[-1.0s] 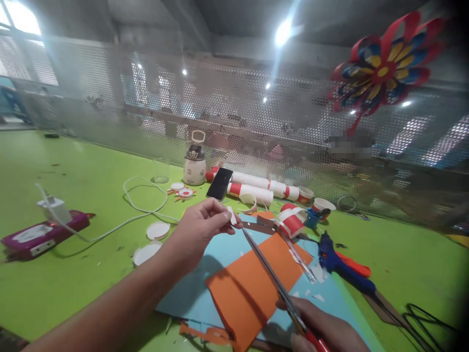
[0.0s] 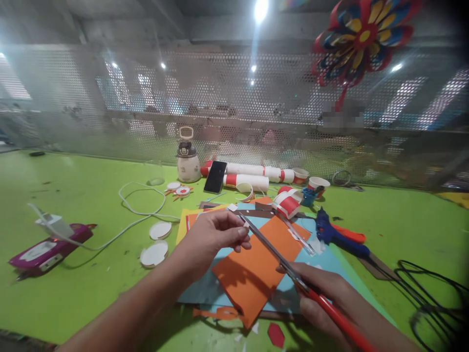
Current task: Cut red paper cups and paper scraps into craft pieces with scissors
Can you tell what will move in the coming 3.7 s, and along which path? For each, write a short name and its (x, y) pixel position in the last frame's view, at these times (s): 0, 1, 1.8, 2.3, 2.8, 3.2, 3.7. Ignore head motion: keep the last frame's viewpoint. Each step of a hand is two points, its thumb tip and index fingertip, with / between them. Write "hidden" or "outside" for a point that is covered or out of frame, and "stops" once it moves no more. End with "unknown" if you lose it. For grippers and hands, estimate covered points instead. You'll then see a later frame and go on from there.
red-handled scissors: (299, 281) (304, 286) (302, 286) (307, 285) (307, 287) (305, 285) (302, 273)
small red and white paper cup piece: (244, 224) (243, 232) (241, 236) (241, 237) (242, 237) (241, 237) (236, 226)
left hand: (252, 230)/(247, 232) (250, 233)/(240, 229) (248, 235)/(244, 242) (247, 235)/(246, 242) (248, 235)/(245, 243) (248, 235)/(244, 244) (241, 223)/(238, 229)
right hand: (292, 295)/(279, 277) (299, 301)/(285, 280) (309, 312)/(274, 286) (306, 319)/(285, 272) (302, 317)/(285, 286) (298, 312)/(286, 299) (286, 278)/(287, 282)

